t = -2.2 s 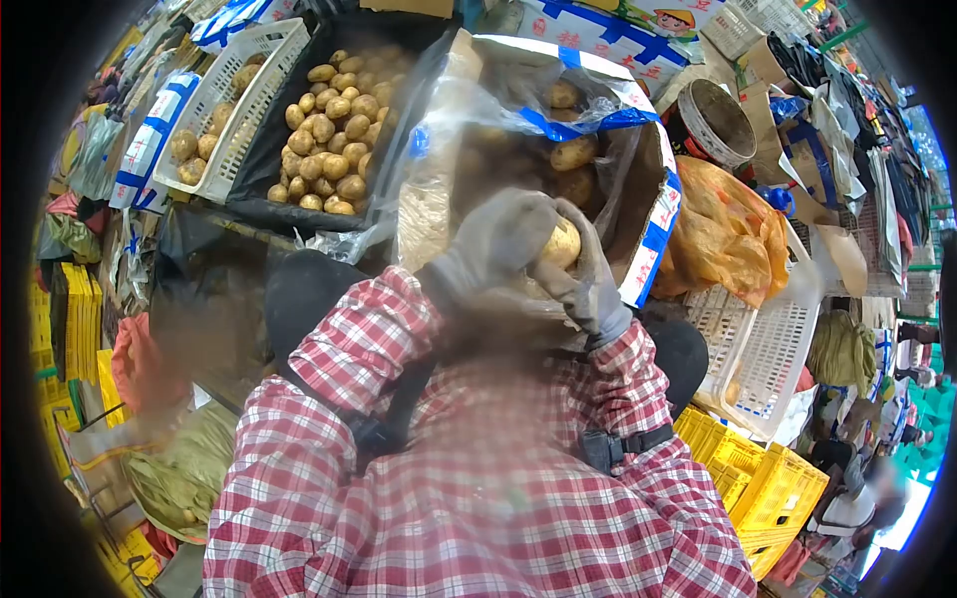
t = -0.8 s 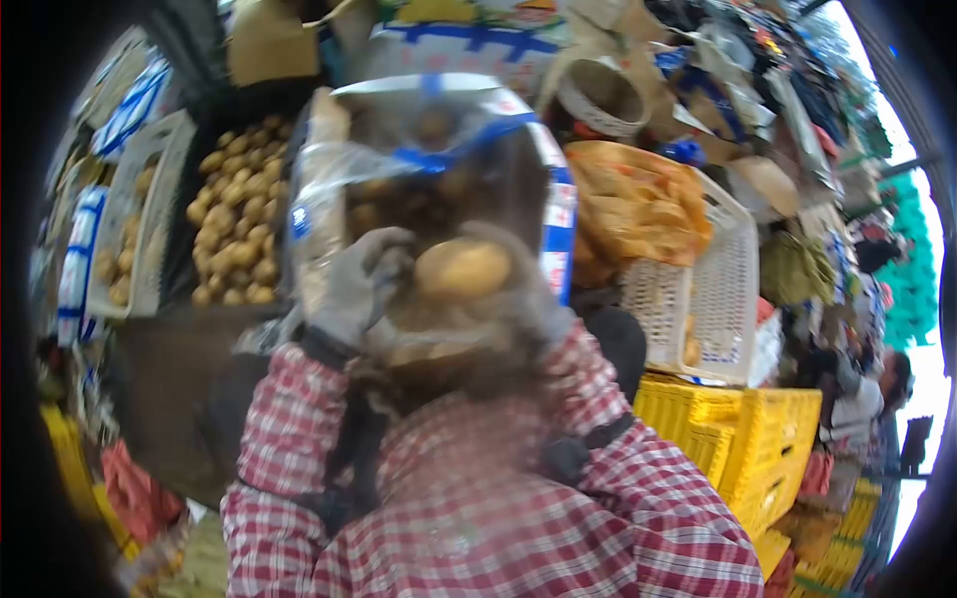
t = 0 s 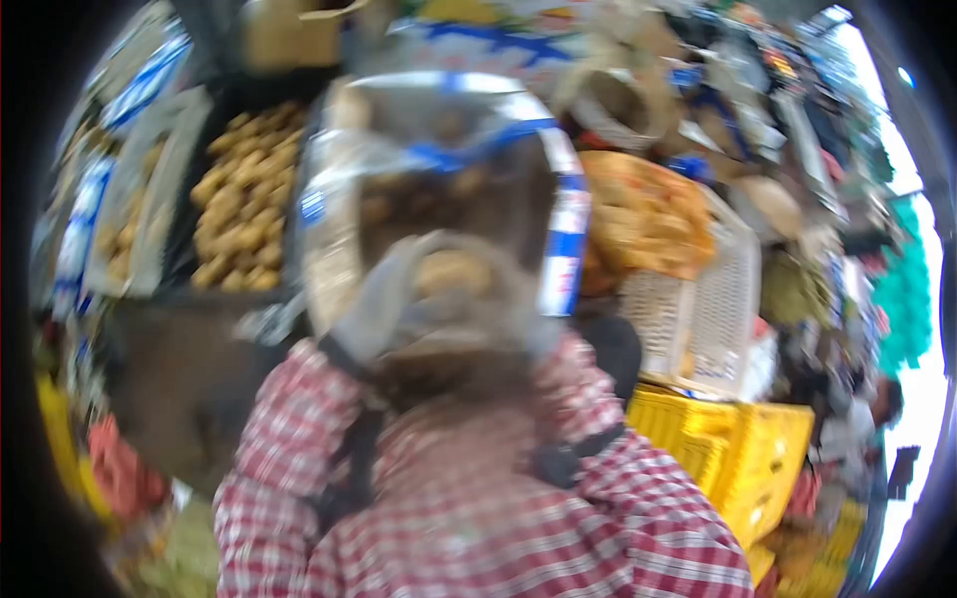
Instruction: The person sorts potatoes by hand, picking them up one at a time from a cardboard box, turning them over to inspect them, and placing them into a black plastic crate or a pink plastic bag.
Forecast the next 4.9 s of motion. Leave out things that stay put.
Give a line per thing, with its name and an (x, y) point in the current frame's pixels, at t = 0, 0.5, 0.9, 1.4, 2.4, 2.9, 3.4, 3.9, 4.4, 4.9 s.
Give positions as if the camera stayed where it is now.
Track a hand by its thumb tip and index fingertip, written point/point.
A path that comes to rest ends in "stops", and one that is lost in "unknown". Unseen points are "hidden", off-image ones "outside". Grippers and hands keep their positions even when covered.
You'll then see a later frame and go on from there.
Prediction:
large yellow potato: (453, 275) (455, 287) (467, 288) (458, 293) (449, 298) (442, 280) (453, 283) (451, 286) (461, 269) (414, 239)
left hand: (455, 283)/(445, 239) (440, 249)/(457, 265) (446, 238)/(457, 268) (442, 253)/(449, 279) (439, 264)/(434, 271) (424, 243)/(440, 254) (444, 252)/(454, 266) (442, 255)/(453, 269) (430, 234)/(461, 246) (414, 274)/(399, 206)
right hand: (462, 310)/(462, 240) (442, 319)/(457, 250) (446, 307)/(463, 262) (448, 280)/(444, 266) (432, 309)/(439, 259) (575, 267)/(587, 223) (582, 388)/(582, 390) (558, 359)/(559, 359) (578, 373)/(577, 363) (672, 398)/(680, 362)

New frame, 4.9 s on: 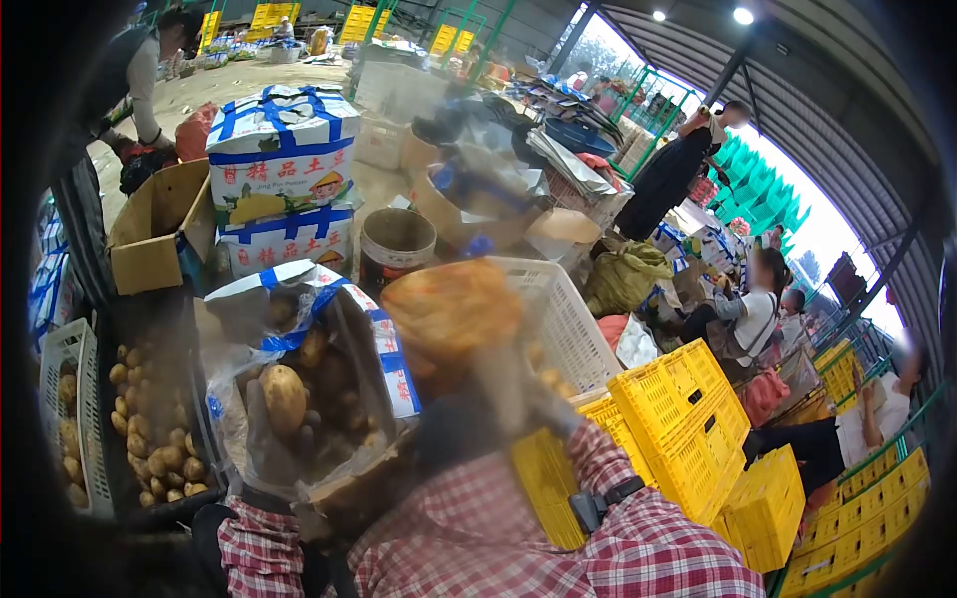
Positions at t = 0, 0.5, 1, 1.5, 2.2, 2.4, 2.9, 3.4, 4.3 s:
large yellow potato: (284, 398) (305, 385) (311, 390) (308, 394) (318, 398) (315, 399) (301, 408) (299, 412) (293, 405)
small knife: hidden hidden (316, 355) (324, 380) (322, 387) (322, 388) (321, 393) (312, 393) (304, 399)
left hand: (293, 418)/(267, 381) (277, 371)/(302, 367) (330, 410)/(312, 382) (323, 405)/(302, 375) (318, 399)/(310, 384) (337, 407)/(312, 375) (288, 398)/(299, 389) (300, 410)/(288, 386) (287, 405)/(288, 386)
right hand: (527, 413)/(516, 387) (362, 349)/(341, 345) (340, 376)/(342, 385) (333, 391)/(343, 388) (336, 410)/(337, 401) (340, 415)/(336, 409) (326, 403)/(337, 404) (324, 404)/(337, 403) (319, 415)/(331, 414)

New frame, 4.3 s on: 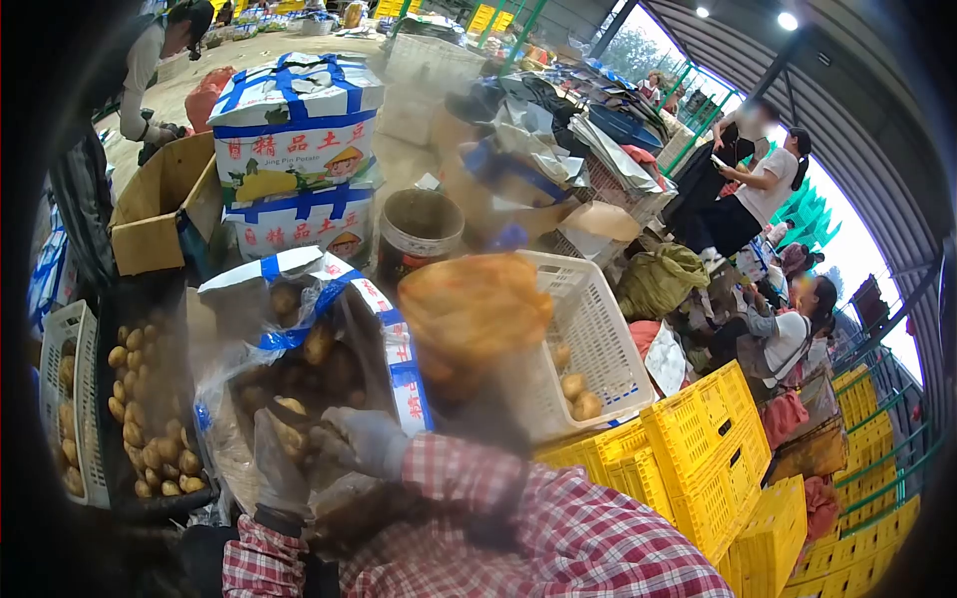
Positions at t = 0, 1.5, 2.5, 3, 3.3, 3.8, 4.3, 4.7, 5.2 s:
large yellow potato: (286, 428) (288, 418) (292, 426) (299, 435) (302, 446) (310, 433) (315, 439) (329, 427) (307, 423)
small knife: (299, 420) (300, 447) hidden hidden hidden hidden hidden hidden hidden
left hand: (277, 430)/(281, 403) (308, 448)/(271, 409) (311, 435)/(284, 405) (277, 424)/(290, 404) (279, 418)/(291, 406) (293, 425)/(299, 400) (306, 439)/(307, 405) (316, 427)/(315, 385) (270, 370)/(254, 344)
right hand: (316, 442)/(331, 437) (312, 447)/(323, 439) (319, 436)/(327, 427) (317, 427)/(330, 427) (317, 428)/(330, 427) (406, 356)/(410, 347) (487, 440)/(490, 437) (369, 431)/(338, 372) (305, 442)/(294, 404)

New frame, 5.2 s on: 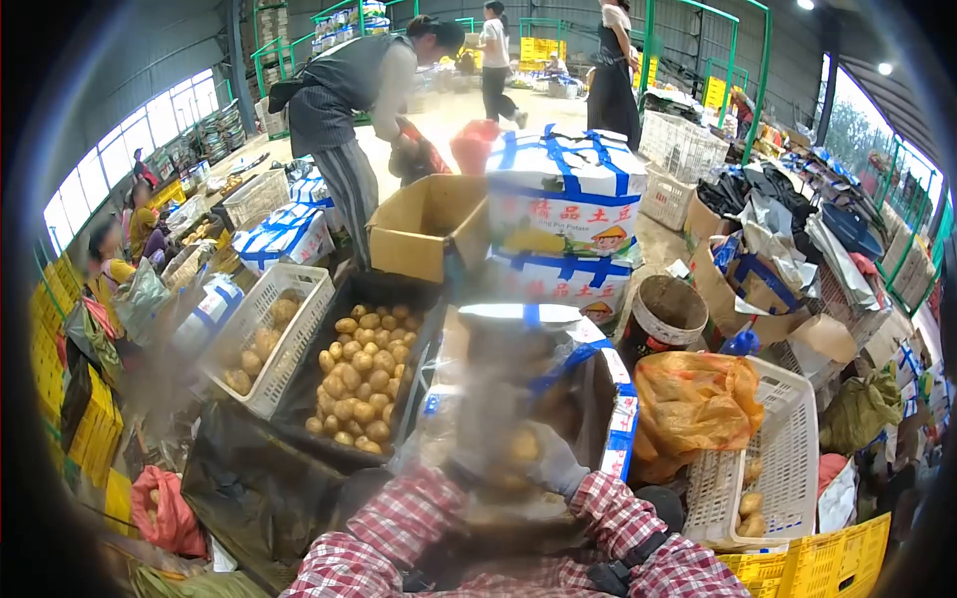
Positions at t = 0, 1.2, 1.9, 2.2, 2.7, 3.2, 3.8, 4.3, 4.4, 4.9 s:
large yellow potato: (522, 447) hidden (503, 467) (524, 447) (545, 436) (531, 435) (523, 453) (532, 440) (528, 437) (523, 437)
left hand: (517, 395)/(510, 370) (533, 455)/(541, 411) (518, 406)/(506, 374) (514, 452)/(525, 415) (520, 423)/(529, 425) (536, 432)/(533, 411) (524, 438)/(529, 433) (542, 438)/(533, 415) (536, 436)/(531, 421) (522, 430)/(523, 417)
right hand: (508, 462)/(514, 429) (518, 460)/(526, 418) (499, 491)/(500, 440) (512, 466)/(529, 415) (532, 428)/(536, 421) (542, 430)/(531, 419) (514, 464)/(527, 427) (552, 422)/(528, 433) (540, 432)/(531, 433) (527, 436)/(523, 425)

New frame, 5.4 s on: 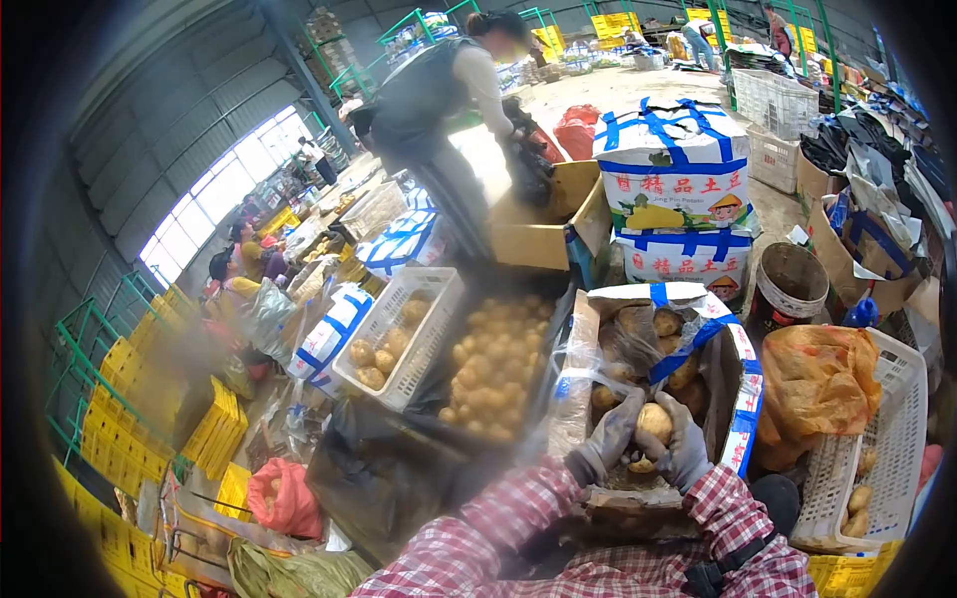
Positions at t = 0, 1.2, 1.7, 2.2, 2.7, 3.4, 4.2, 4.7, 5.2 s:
left hand: (643, 404)/(651, 406) (643, 405)/(655, 403) (653, 418)/(649, 400) (638, 403)/(650, 402) (632, 398)/(653, 403) (647, 397)/(662, 425) (638, 410)/(648, 403) stops
right hand: (641, 435)/(660, 398) (650, 430)/(656, 392) (649, 432)/(658, 392) (648, 441)/(658, 391) (647, 430)/(653, 391) (647, 431)/(661, 401) (678, 398)/(658, 401) (647, 430)/(651, 396) (646, 426)/(648, 403)

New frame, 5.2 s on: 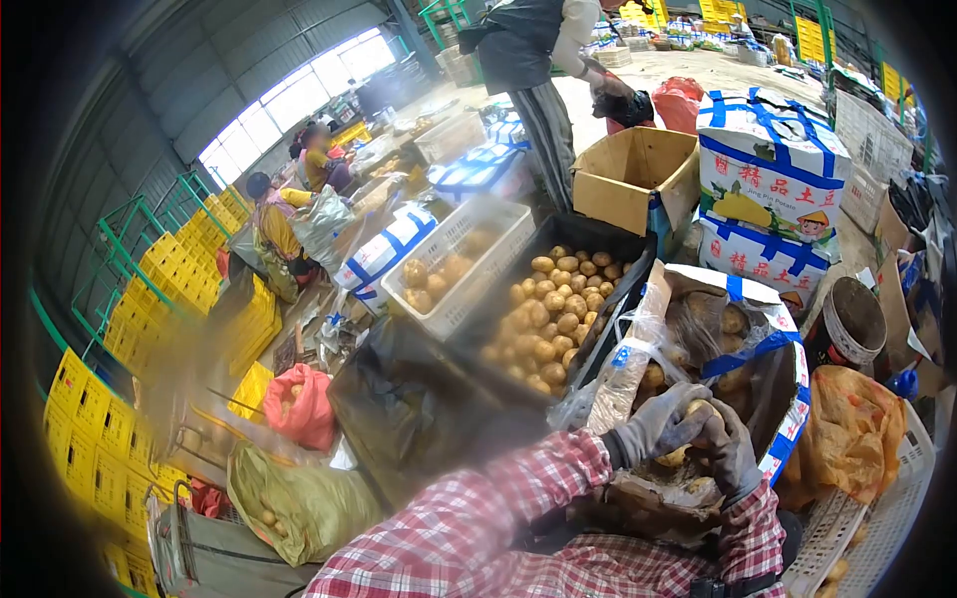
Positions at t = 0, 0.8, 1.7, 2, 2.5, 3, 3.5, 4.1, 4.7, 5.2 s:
large yellow potato: (698, 414) (701, 414) (695, 413) (697, 414) (693, 411) (460, 379) (434, 466) (434, 466) (434, 466) hidden
yellow potato: hidden hidden hidden hidden hidden hidden hidden hidden (685, 395) (735, 419)
left hand: (702, 410)/(705, 398) (705, 411)/(705, 387) (678, 385)/(691, 387) (697, 397)/(704, 392) (688, 384)/(702, 398) (456, 369)/(458, 369) (446, 349)/(453, 349) (629, 335)/(647, 334) (655, 335)/(660, 340) (718, 416)/(739, 394)
right hand: (702, 423)/(706, 399) (733, 407)/(707, 403) (694, 430)/(708, 386) (695, 434)/(710, 386) (716, 421)/(716, 390) (685, 440)/(684, 425) (689, 431)/(690, 415) (656, 444)/(662, 427) (674, 411)/(691, 378) (732, 437)/(733, 396)

